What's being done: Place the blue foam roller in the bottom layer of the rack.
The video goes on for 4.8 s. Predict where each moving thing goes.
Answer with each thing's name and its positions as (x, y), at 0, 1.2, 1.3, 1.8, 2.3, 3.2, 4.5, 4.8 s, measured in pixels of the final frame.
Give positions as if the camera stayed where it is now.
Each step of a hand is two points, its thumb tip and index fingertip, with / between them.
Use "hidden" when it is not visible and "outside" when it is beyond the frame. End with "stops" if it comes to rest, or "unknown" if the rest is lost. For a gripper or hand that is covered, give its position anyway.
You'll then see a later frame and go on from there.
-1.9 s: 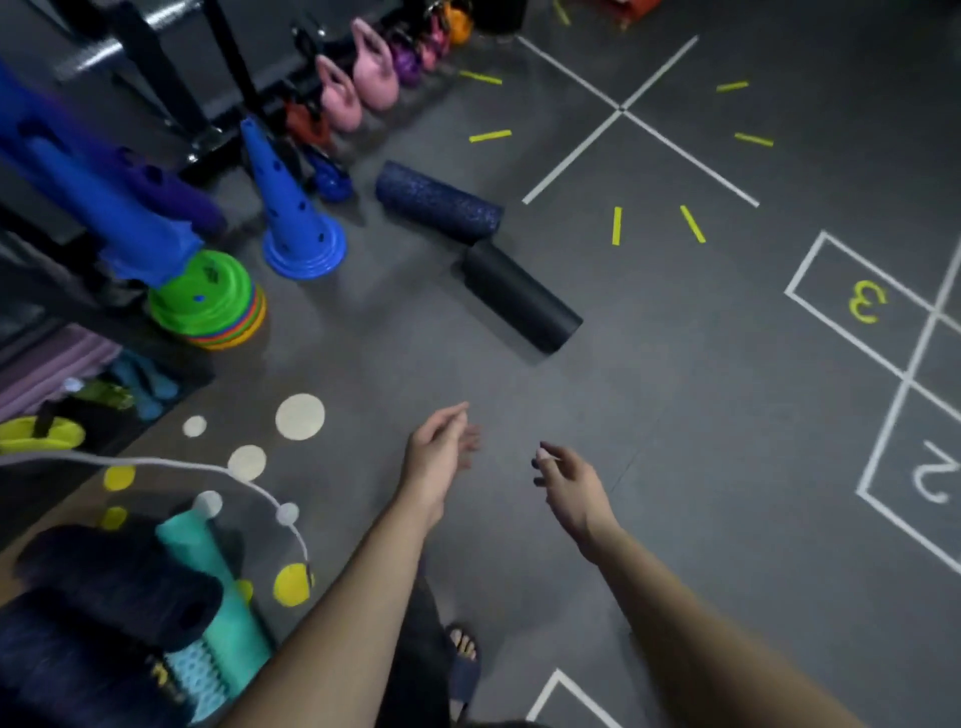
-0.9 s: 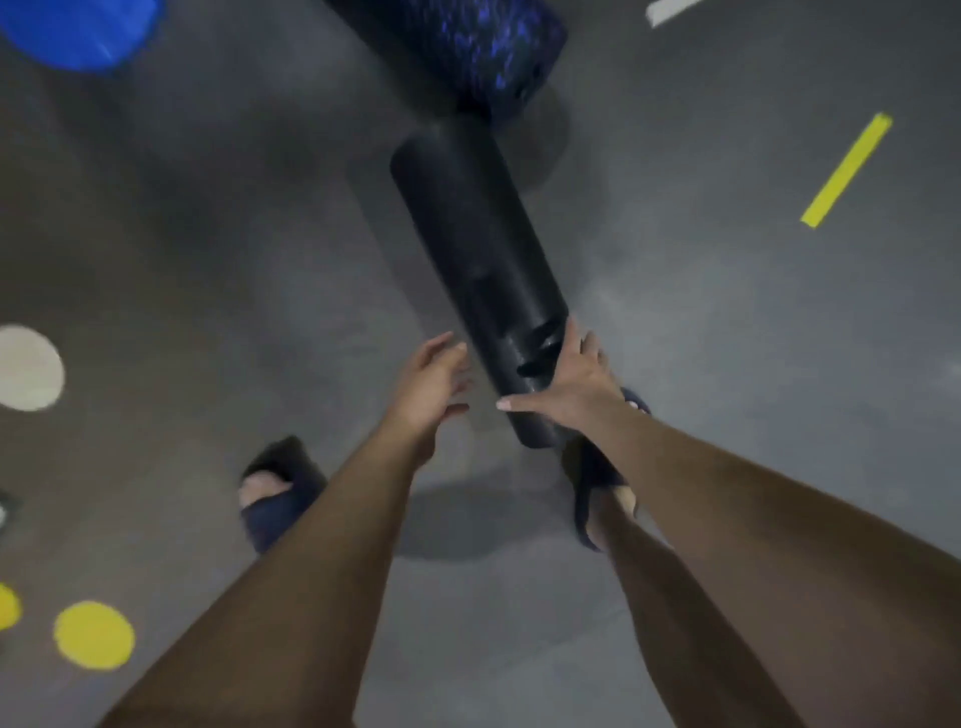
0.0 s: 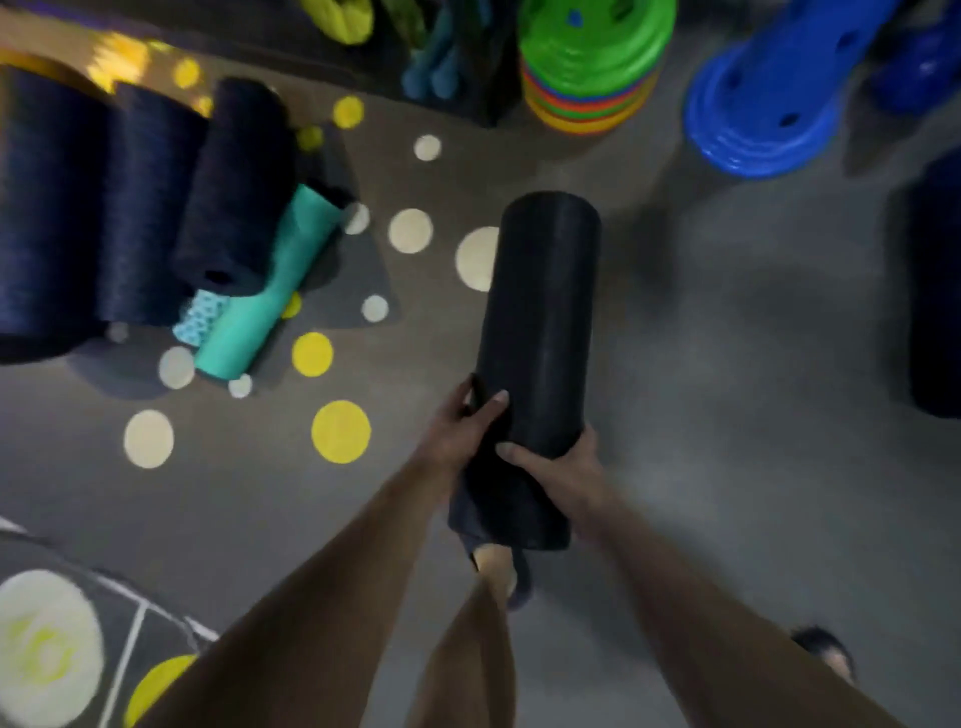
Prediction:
black smooth foam roller: (533, 365) hidden hidden hidden (337, 360) stops
blue speckled foam roller: (937, 285) (937, 285) (937, 285) (861, 286) (734, 248) (438, 269) stops
left hand: (509, 397)/(501, 383) (834, 310)/(815, 303) (934, 324)/(906, 317) (878, 371)/(860, 354) (734, 379)/(654, 334) (423, 459)/(401, 437) outside outside
right hand: (500, 451)/(547, 427) (892, 360)/(910, 355) outside (920, 378)/outside (693, 323)/(737, 329) (478, 337)/(475, 300) outside outside

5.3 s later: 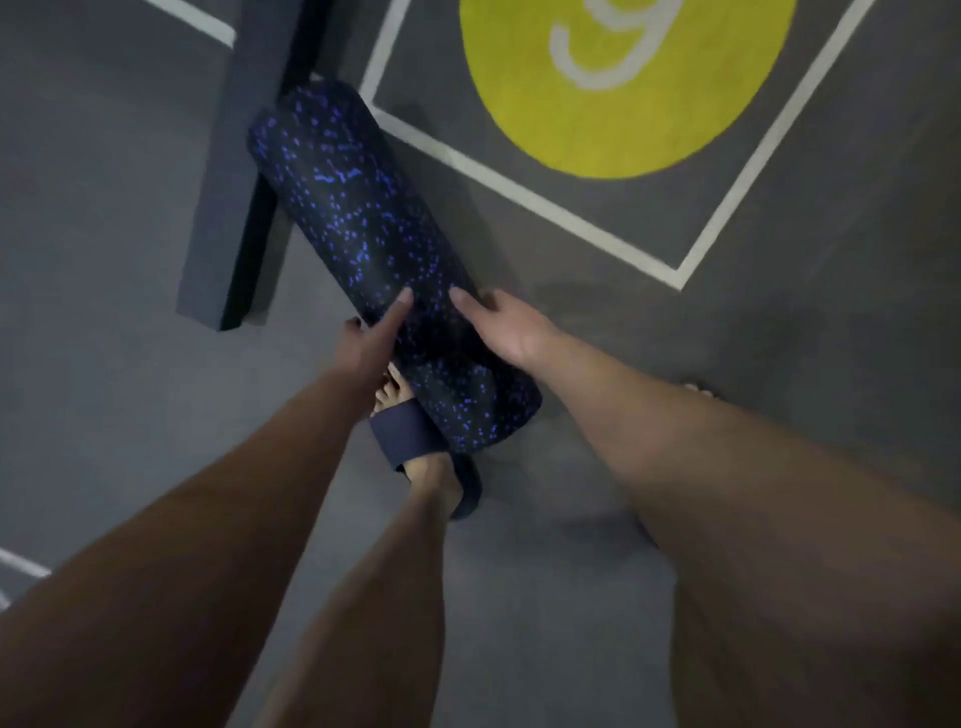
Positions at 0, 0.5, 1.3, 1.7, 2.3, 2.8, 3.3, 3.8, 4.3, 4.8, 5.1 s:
blue speckled foam roller: (393, 267) (761, 370) outside outside outside outside outside outside outside hidden hidden
left hand: (410, 300)/(391, 323) outside/(958, 264) unknown
right hand: (449, 289)/(470, 309) outside/(841, 410) unknown

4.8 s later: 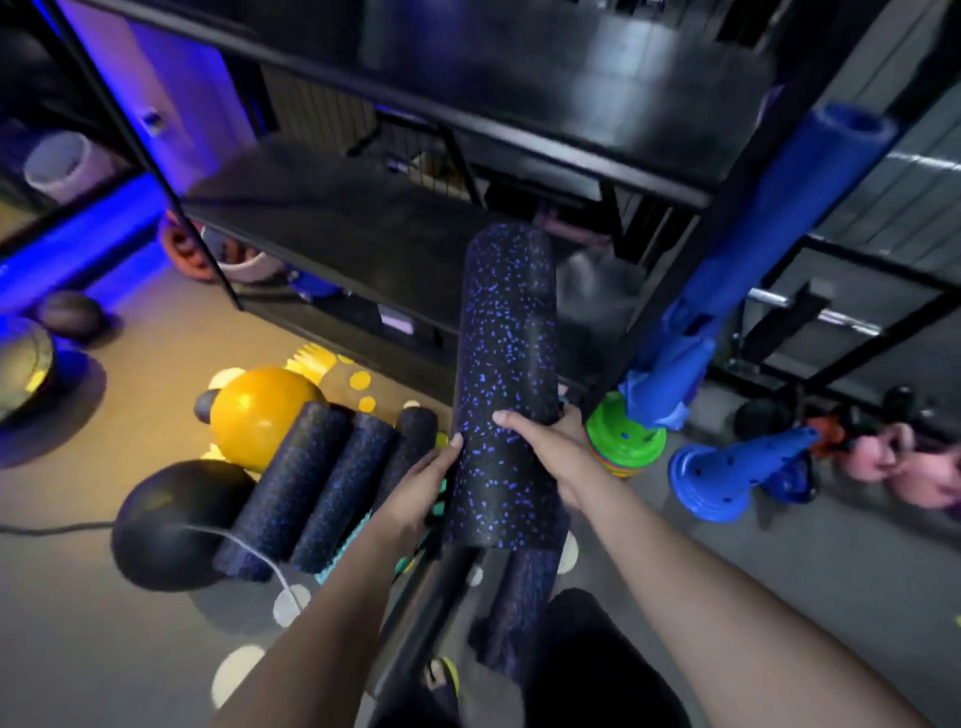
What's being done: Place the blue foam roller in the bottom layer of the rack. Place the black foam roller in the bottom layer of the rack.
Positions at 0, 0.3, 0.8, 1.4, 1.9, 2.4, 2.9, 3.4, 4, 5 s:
blue speckled foam roller: (521, 600) (521, 600) (521, 600) (521, 600) (521, 600) (502, 552) (469, 492) (496, 354) (544, 262) (515, 246)
blue speckled foam roller: (506, 387) (536, 367) (579, 312) (609, 321) (625, 314) stops
left hand: (473, 438)/(474, 445) (540, 414)/(507, 391) (597, 343)/(568, 326) (570, 365)/(573, 339) (509, 497)/(507, 489) (465, 581)/(465, 572) (462, 527)/(442, 511) (500, 409)/(433, 372) (554, 300)/(498, 274) (437, 434)/(429, 415)
right hand: (491, 421)/(526, 406) (538, 355)/(567, 356) (591, 325)/(616, 313) (601, 365)/(603, 346) (557, 477)/(568, 472) (483, 547)/(521, 564) (459, 479)/(482, 492) (497, 332)/(515, 345) (562, 324)/(613, 328) (495, 381)/(502, 370)

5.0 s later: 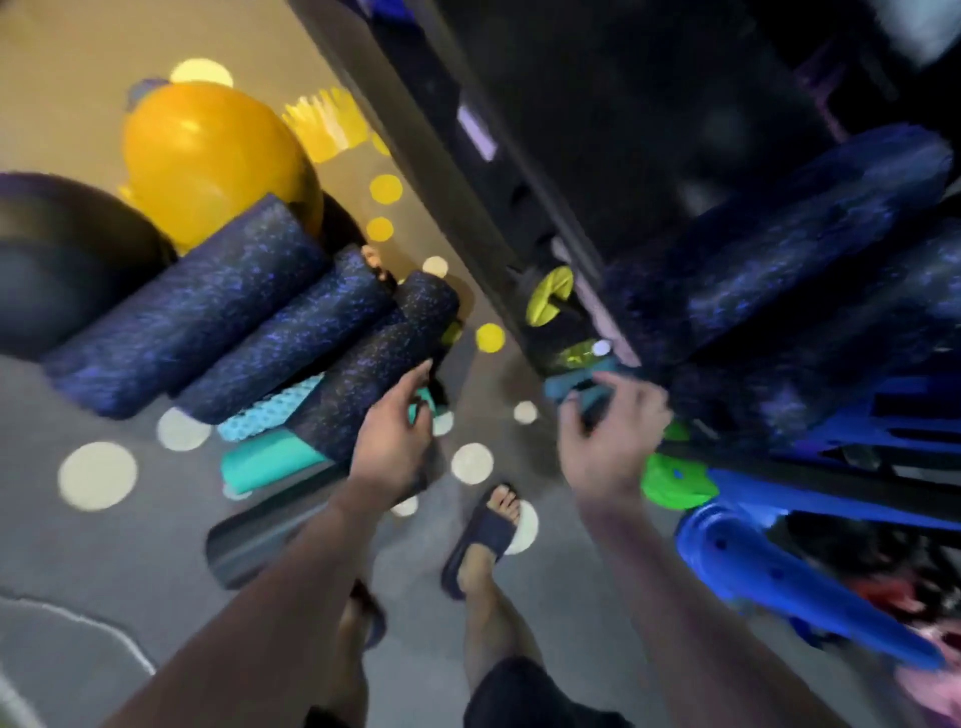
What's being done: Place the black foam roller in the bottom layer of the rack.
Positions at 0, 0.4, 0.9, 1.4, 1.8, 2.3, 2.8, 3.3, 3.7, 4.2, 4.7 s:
black smooth foam roller: (285, 524) (285, 524) (285, 524) (285, 524) (285, 524) (285, 524) (285, 524) (285, 524) (310, 495) (250, 442) (497, 112)
dark speckled foam roller: (372, 365) (372, 365) (391, 363) (445, 350) (614, 310) (845, 250) (873, 285) hidden hidden hidden (900, 256)
left hand: (427, 409)/(431, 365) (263, 474)/(254, 453) (350, 428)/(314, 407) (361, 513)/(300, 405) (598, 531)/(464, 326) (914, 302)/(850, 194) (732, 263)/(754, 214) (317, 468)/(315, 432) (321, 536)/(320, 462) (284, 494)/(231, 373) outside
right hand: (579, 398)/(603, 380) (329, 466)/(357, 469) (341, 399)/(368, 411) (359, 428)/(404, 439) (570, 434)/(604, 405) (906, 257)/(896, 285) outside (410, 453)/(415, 443) (345, 460)/(367, 488) (286, 384)/(347, 402) (471, 141)/(511, 194)

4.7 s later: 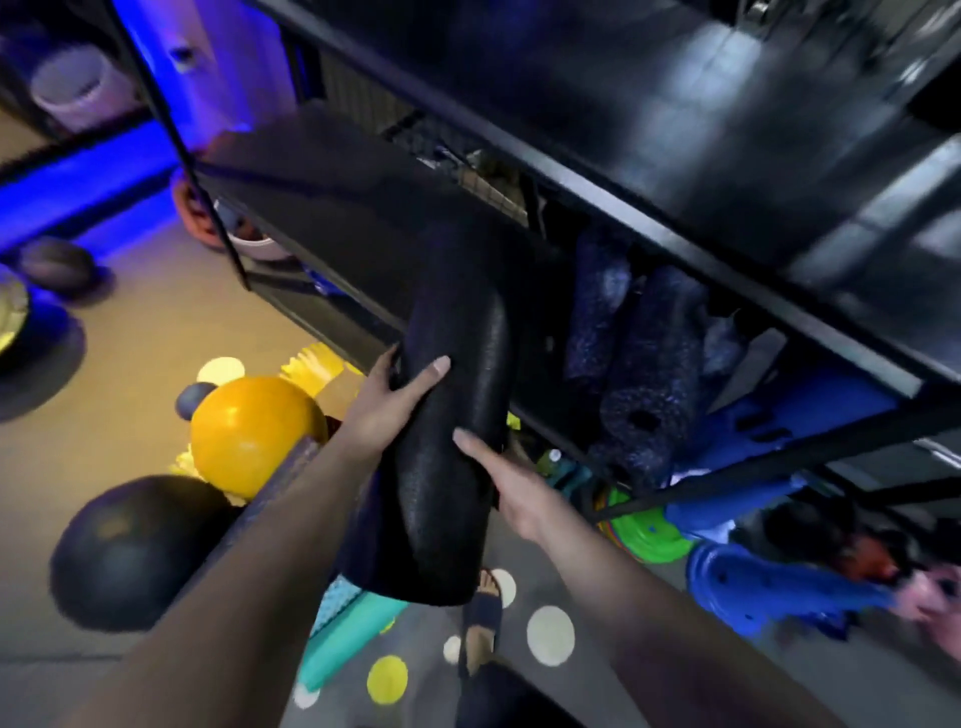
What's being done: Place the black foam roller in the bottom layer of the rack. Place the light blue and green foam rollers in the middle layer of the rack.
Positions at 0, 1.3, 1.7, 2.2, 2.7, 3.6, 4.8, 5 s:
black smooth foam roller: (446, 413) hidden hidden hidden (527, 313) stops
blue speckled foam roller: (270, 495) (270, 495) (257, 501) (230, 495) (383, 297) (478, 289) (477, 303) (477, 305)
blue speckled foam roller: (330, 539) (330, 539) (330, 539) (330, 539) (330, 539) hidden (326, 517) (284, 450)
left hand: (450, 361)/(414, 348) (365, 501)/(349, 490) (258, 570)/(220, 515) (243, 547)/(218, 513) (377, 330)/(353, 310) (488, 332)/(471, 297) (322, 532)/(305, 496) (289, 460)/(263, 429)
right hand: (446, 438)/(458, 428) (419, 497)/(426, 487) (284, 523)/(284, 543) (264, 501)/(300, 518) (403, 314)/(425, 320) (515, 360)/(528, 338) (352, 518)/(334, 528) (314, 424)/(322, 446)

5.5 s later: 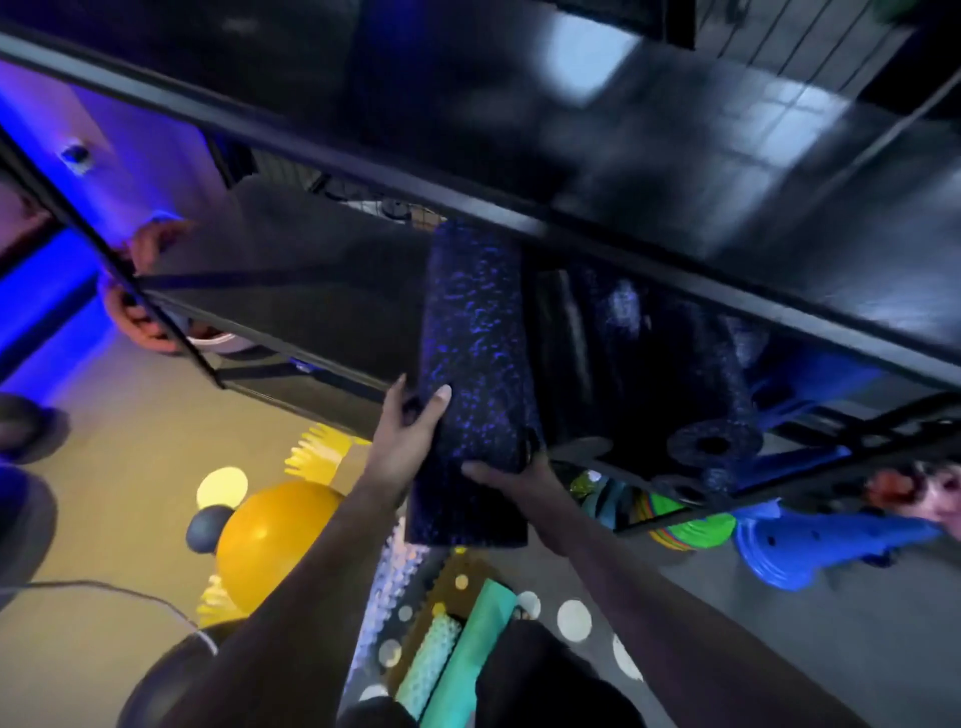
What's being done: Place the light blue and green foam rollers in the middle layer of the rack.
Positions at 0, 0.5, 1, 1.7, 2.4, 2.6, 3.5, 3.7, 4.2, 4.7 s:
blue speckled foam roller: (471, 383) (632, 361) (650, 394) (650, 394) (650, 394) (650, 394) (650, 394) (650, 394) hidden hidden
green foam roller: (470, 653) (470, 653) (470, 653) (457, 663) (428, 634) (369, 558) (727, 248) (848, 206) (952, 262) (921, 246)
light blue textured foam roller: (426, 663) (426, 663) (426, 663) (426, 654) (375, 648) (288, 579) (588, 181) (724, 138) (877, 163) (861, 190)
left hand: (450, 398)/(413, 377) (517, 444)/(509, 421) (463, 520)/(463, 511) (413, 683)/(407, 659) (393, 663)/(371, 658) (306, 593)/(291, 592) (646, 175)/(558, 138) (799, 150)/(755, 92) outside/(908, 120) (946, 202)/(877, 138)
right hand: (458, 479)/(493, 436) (604, 386)/(660, 378) (546, 505)/(558, 477) (441, 678)/(469, 687) (402, 651)/(446, 623) (326, 573)/(384, 528) (755, 107)/(825, 137) (924, 52)/outside outside outside

